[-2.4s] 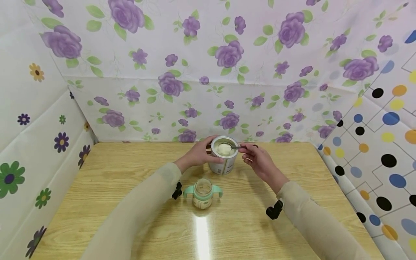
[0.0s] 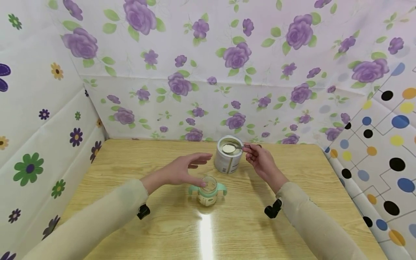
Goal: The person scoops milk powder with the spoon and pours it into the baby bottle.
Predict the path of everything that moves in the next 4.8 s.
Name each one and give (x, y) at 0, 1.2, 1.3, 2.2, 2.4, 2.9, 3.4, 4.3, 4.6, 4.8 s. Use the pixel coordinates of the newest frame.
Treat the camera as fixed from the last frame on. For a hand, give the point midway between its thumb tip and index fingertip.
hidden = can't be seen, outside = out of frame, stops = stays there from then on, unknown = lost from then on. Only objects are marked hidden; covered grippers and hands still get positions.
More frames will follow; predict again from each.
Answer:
metal spoon: (237, 147) (238, 148) (238, 148) (231, 156) (228, 165) (222, 176) (221, 177) (217, 183) stops
left hand: (207, 168) (210, 186) stops
right hand: (245, 143) (245, 143) (245, 143) (241, 149) (236, 156) (229, 166) (225, 169) (218, 179) (219, 180) (220, 182)

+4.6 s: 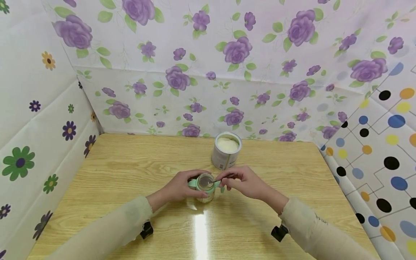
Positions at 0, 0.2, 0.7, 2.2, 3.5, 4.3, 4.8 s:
metal spoon: (216, 181) (216, 181) (216, 181) (239, 141) (235, 144) stops
left hand: (207, 182) (207, 183) (207, 182) (207, 183) (207, 183) (208, 147) (217, 143)
right hand: (217, 177) (217, 179) (218, 178) (246, 136) (241, 139) stops

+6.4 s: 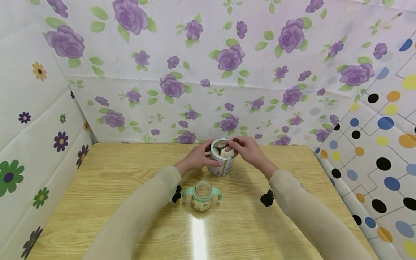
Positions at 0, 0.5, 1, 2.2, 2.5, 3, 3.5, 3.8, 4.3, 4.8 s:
metal spoon: (224, 147) (228, 152) (231, 151) (233, 150) (233, 151) (232, 151) (232, 152) (234, 151) stops
right hand: (225, 144) (230, 146) (238, 146) (242, 146) (242, 146) (240, 147) (241, 147) stops

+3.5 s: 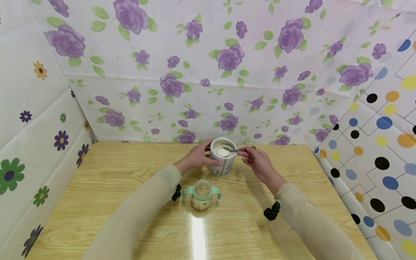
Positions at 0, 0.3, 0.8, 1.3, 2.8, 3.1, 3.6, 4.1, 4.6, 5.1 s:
metal spoon: (232, 151) (233, 151) (233, 150) (234, 148) (221, 170) (218, 173) (216, 176) (213, 178) (211, 179) (211, 181)
left hand: (218, 150) (212, 148) (201, 157) (198, 175) (202, 189) stops
right hand: (240, 147) (242, 146) (242, 146) (242, 144) (229, 162) (225, 165) (221, 167) (215, 168) (213, 168) (211, 173)

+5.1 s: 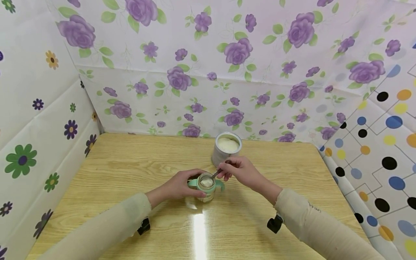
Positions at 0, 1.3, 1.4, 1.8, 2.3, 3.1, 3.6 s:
metal spoon: (215, 175) (215, 177) (215, 177) (215, 176) (215, 177) (219, 168) (233, 147)
right hand: (216, 167) (218, 172) (218, 172) (219, 171) (219, 171) (225, 159) (240, 142)

